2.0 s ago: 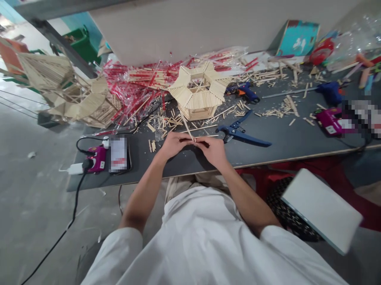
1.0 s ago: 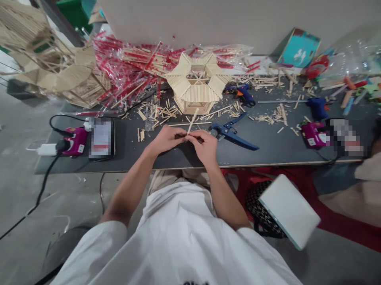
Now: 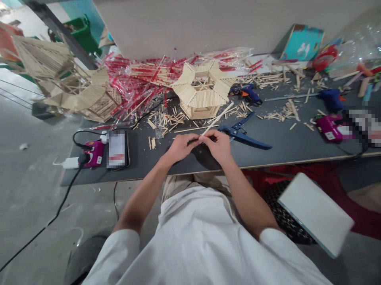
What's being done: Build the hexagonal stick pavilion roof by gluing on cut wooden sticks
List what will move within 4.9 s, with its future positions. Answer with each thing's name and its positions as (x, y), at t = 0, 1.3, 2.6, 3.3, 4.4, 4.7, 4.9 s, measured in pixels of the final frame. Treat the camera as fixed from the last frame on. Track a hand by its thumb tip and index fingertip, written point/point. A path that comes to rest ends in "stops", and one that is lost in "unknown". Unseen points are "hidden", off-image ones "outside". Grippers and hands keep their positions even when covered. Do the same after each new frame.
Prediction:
blue cutting pliers: (239, 134) (241, 133) (213, 151) (207, 148) (253, 133) stops
wooden stick: (216, 120) (208, 127) (207, 127) (202, 124) (203, 141) stops
short wooden stick pieces: hidden (195, 150) (193, 152) (193, 149) (191, 128) (193, 122) (192, 124)
left hand: (202, 141)/(201, 143) (204, 148)/(198, 151) (199, 149)/(197, 153) (199, 148)/(195, 152) (197, 131)/(193, 134) (195, 125)/(194, 127) (194, 127)/(192, 128)
right hand: (198, 138)/(201, 138) (243, 141)/(243, 126) (213, 161)/(215, 159) (209, 152)/(220, 159) (254, 140)/(268, 131) (249, 136)/(263, 124) (217, 139)/(223, 136)

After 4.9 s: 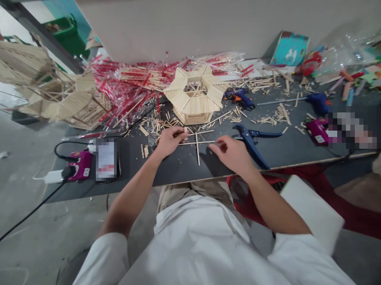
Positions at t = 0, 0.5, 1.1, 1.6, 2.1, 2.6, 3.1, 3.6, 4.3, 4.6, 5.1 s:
blue cutting pliers: (250, 139) (250, 139) (250, 139) (250, 139) (250, 139) (250, 139) (250, 139) (250, 140) (232, 148) (212, 147) (206, 147)
wooden stick: (198, 148) (198, 136) (190, 130) (189, 128) (191, 128) (196, 125) (197, 122) (196, 128) (199, 130) stops
short wooden stick pieces: (186, 131) (186, 134) (186, 136) (187, 136) (187, 136) (190, 141) stops
left hand: (189, 135)/(186, 135) (189, 137)/(187, 137) (188, 138)/(187, 138) (187, 140)/(185, 133) (187, 140)/(185, 139) (193, 139)/(195, 141) (197, 140)/(197, 144) (195, 143)/(193, 149) (196, 146)/(193, 152) (196, 149)/(192, 153) (193, 149)/(191, 153)
right hand: (212, 146)/(218, 143) (198, 141)/(202, 145) (189, 135)/(189, 139) (189, 136)/(189, 139) (186, 137)/(188, 139) (187, 136)/(194, 139) (187, 135)/(194, 139) (245, 152)/(262, 127) (232, 158)/(240, 161) (209, 155)/(219, 159) (204, 155)/(213, 159)

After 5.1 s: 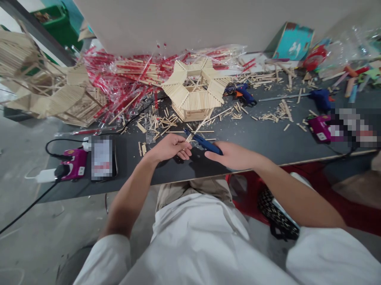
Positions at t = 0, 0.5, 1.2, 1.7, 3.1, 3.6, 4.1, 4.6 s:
blue cutting pliers: (207, 144) (203, 144) (213, 143) (247, 137) stops
short wooden stick pieces: (189, 139) (188, 138) (186, 134) (181, 125) (179, 125) (181, 126) (180, 126) (189, 132)
left hand: (193, 146)/(190, 151) (191, 145)/(189, 151) (188, 140)/(188, 145) (180, 129)/(183, 133) (186, 129)/(182, 133) (186, 129)/(179, 132) (188, 131)/(185, 130) (191, 137)/(190, 139)
right hand: (204, 153)/(214, 157) (203, 153)/(213, 157) (212, 151)/(221, 153) (246, 145)/(262, 130) (188, 138)/(184, 139) (185, 142)/(181, 142) (186, 142)/(182, 142) (188, 135)/(189, 135)

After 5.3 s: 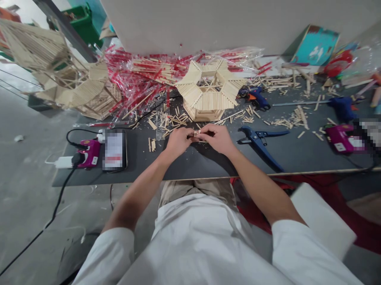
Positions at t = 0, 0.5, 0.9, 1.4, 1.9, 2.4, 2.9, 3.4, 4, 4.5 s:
short wooden stick pieces: (196, 135) (196, 135) (196, 134) (196, 133) (198, 133) (197, 132) (206, 132) (202, 131) (199, 133) (199, 133)
left hand: (196, 138)/(195, 138) (195, 138)/(193, 141) (194, 137)/(194, 141) (193, 137)/(195, 140) (194, 137)/(193, 141) (196, 138)/(196, 141) (212, 135)/(208, 142) (205, 137)/(203, 137) (199, 139)/(199, 130) (197, 138)/(197, 133)
right hand: (197, 135)/(198, 136) (196, 136)/(198, 137) (196, 136)/(197, 136) (195, 135)/(197, 136) (194, 136)/(197, 135) (194, 134)/(198, 136) (205, 128)/(208, 134) (198, 133)/(205, 135) (195, 138)/(200, 138) (195, 137)/(200, 139)

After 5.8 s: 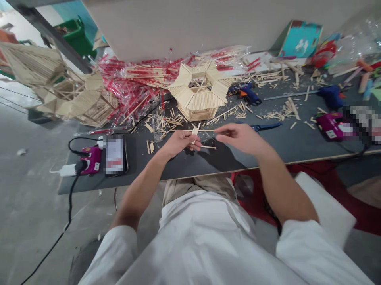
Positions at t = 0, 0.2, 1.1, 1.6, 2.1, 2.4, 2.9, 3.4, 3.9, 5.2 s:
blue cutting pliers: (257, 129) (257, 129) (231, 135) (216, 136) (214, 136) (212, 136) (209, 136) (228, 135) (257, 134) (256, 130)
short wooden stick pieces: (195, 132) (196, 134) (195, 131) (191, 132) (192, 132) (192, 132) (192, 133) (182, 124) (175, 118) (188, 129)
long wooden stick: (205, 146) (205, 146) (205, 146) (205, 146) (205, 146) (205, 146) (205, 146) (205, 146) (205, 146) (195, 146)
left hand: (202, 136)/(199, 141) (201, 137)/(199, 143) (200, 136)/(198, 141) (198, 135)/(195, 141) (198, 136)/(195, 141) (198, 136)/(194, 142) (197, 136)/(194, 142) (188, 126)/(187, 132) (180, 120)/(181, 122) (186, 131)/(189, 132)
right hand: (216, 136)/(216, 133) (255, 148)/(260, 123) (236, 149)/(238, 151) (218, 148)/(218, 146) (213, 145)/(221, 147) (212, 144)/(221, 146) (212, 144)/(219, 146) (233, 144)/(241, 141) (259, 145)/(274, 131) (212, 149)/(211, 151)

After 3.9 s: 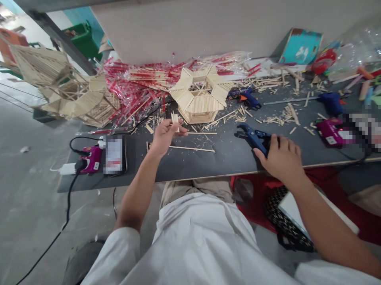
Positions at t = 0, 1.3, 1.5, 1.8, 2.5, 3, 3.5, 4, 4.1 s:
short wooden stick pieces: (175, 120) (188, 132) (188, 132) (188, 133) (189, 134) (180, 128) (188, 128) stops
long wooden stick: (192, 148) (194, 148) (203, 151) (215, 149) (196, 131) (222, 84) (207, 138) (239, 103) (244, 92)
left hand: (180, 122)/(181, 124) (186, 133)/(188, 135) (190, 140)/(192, 141) (189, 138)/(194, 136) (193, 139)/(190, 139) (183, 128)/(185, 130) (191, 133)/(190, 133) stops
right hand: (258, 149)/(273, 135) (211, 152)/(210, 154) (223, 155)/(222, 157) (244, 149)/(244, 148) (199, 123)/(201, 122) (210, 121)/(221, 121) (217, 139)/(222, 139) (247, 98)/(249, 97) (248, 94)/(250, 94)

